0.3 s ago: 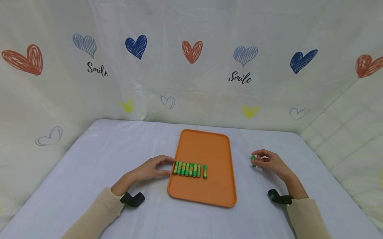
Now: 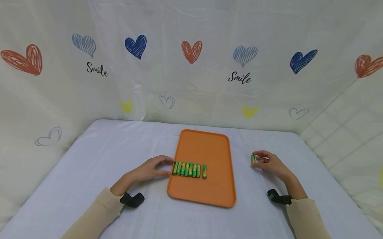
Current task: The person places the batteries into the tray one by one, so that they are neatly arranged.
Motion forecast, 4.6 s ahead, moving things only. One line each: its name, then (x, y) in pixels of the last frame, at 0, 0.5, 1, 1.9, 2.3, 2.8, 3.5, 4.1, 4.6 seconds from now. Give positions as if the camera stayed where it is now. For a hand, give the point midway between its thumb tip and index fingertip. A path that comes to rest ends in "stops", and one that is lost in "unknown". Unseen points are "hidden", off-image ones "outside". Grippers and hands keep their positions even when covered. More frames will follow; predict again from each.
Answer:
green and yellow battery: (253, 159) (253, 160) (253, 160) (249, 162) (241, 164) (229, 169) (215, 170) (210, 171) (206, 171)
right hand: (258, 159) (258, 161) (257, 161) (253, 163) (245, 166) (234, 170) (220, 172) (214, 172) (211, 172)

